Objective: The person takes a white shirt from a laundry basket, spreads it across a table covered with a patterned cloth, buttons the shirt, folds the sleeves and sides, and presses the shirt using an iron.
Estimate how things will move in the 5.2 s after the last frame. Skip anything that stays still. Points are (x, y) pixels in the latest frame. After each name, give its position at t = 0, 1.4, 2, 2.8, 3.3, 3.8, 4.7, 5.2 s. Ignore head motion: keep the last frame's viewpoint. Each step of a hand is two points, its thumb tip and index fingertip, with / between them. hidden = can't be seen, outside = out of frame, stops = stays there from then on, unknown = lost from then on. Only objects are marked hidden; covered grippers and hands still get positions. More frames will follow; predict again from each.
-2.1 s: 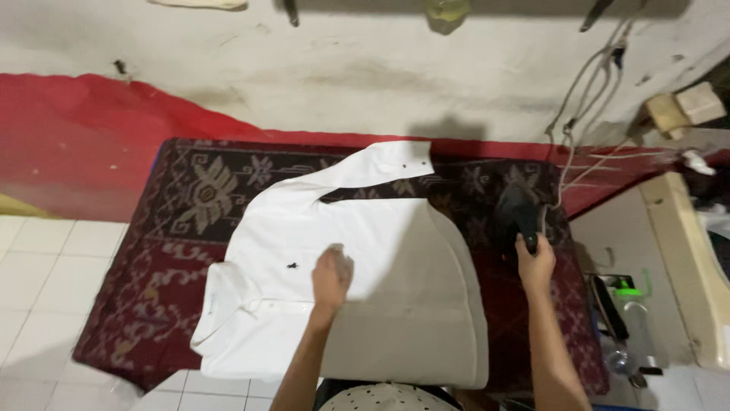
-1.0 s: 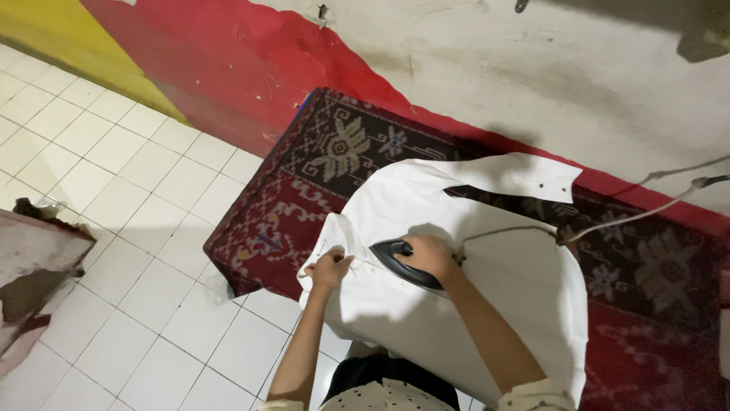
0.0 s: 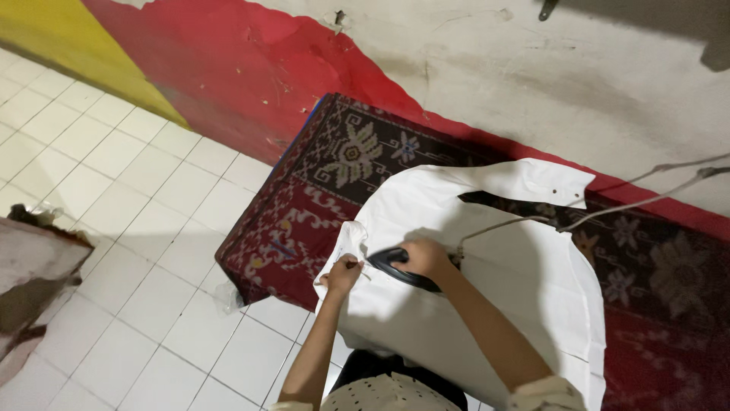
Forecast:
black electric iron: (408, 267) (532, 300) (566, 324) (533, 296) (490, 266) (430, 249) (397, 249) (389, 224)
left hand: (362, 264)/(356, 265) (440, 288)/(427, 267) (451, 287)/(427, 262) (417, 277)/(404, 257) (370, 237)/(352, 221) (344, 223)/(339, 223) (350, 238)/(342, 239) (347, 241)/(341, 238)
right hand: (394, 266)/(402, 252) (519, 295)/(532, 284) (553, 316)/(565, 304) (517, 288)/(532, 283) (475, 251)/(493, 252) (418, 247)/(435, 244) (382, 242)/(399, 241) (369, 207)/(386, 205)

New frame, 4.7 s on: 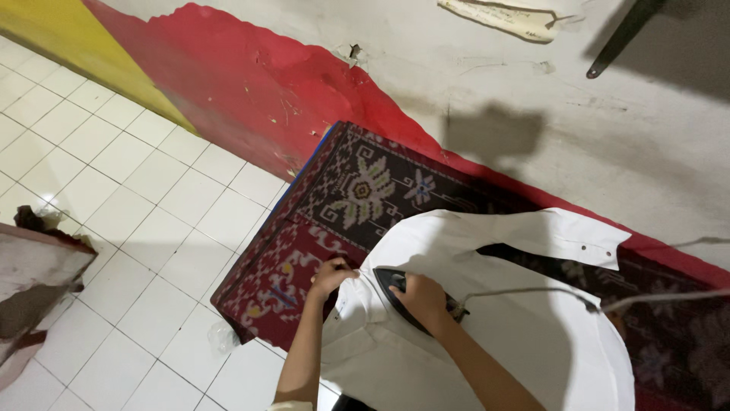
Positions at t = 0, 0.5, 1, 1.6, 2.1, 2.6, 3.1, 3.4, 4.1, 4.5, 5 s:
black electric iron: (407, 298) (401, 268) (461, 307) (514, 322) (554, 304) (590, 345) (604, 381) (612, 375) (592, 391) (522, 367) (419, 321)
left hand: (357, 276)/(349, 276) (354, 278)/(348, 274) (363, 272)/(352, 262) (451, 314)/(459, 297) (497, 340)/(491, 317) (510, 350)/(490, 319) (509, 353)/(490, 322) (513, 359)/(493, 328) (397, 324)/(366, 310) (379, 316)/(365, 307) (372, 315)/(364, 315)
right hand: (392, 290)/(409, 289) (380, 248)/(398, 246) (446, 293)/(466, 291) (501, 300)/(522, 307) (546, 282)/(566, 287) (588, 319)/(608, 328) (605, 352)/(624, 361) (613, 348)/(632, 353) (583, 380)/(595, 365) (511, 361)/(527, 349) (403, 321)/(410, 307)

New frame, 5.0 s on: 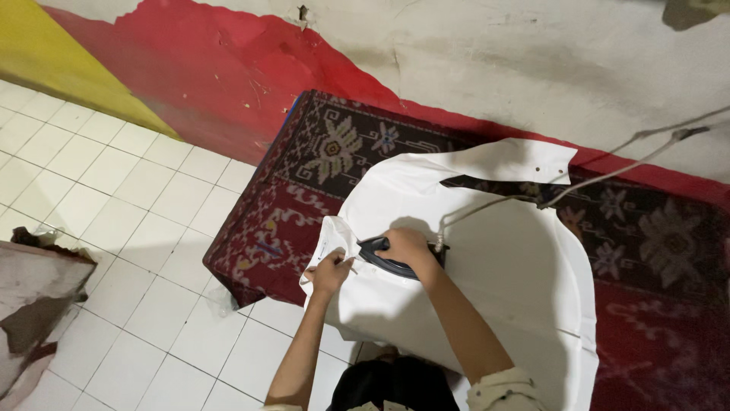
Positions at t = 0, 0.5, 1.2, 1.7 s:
black electric iron: (394, 255) (463, 272) (624, 332) (694, 267)
left hand: (352, 260)/(346, 262) (364, 262)/(342, 246) (475, 287)/(453, 258) (462, 290)/(445, 263)
right hand: (378, 256)/(384, 244) (451, 271)/(465, 260) (617, 307)/(639, 306) (719, 283)/(690, 281)

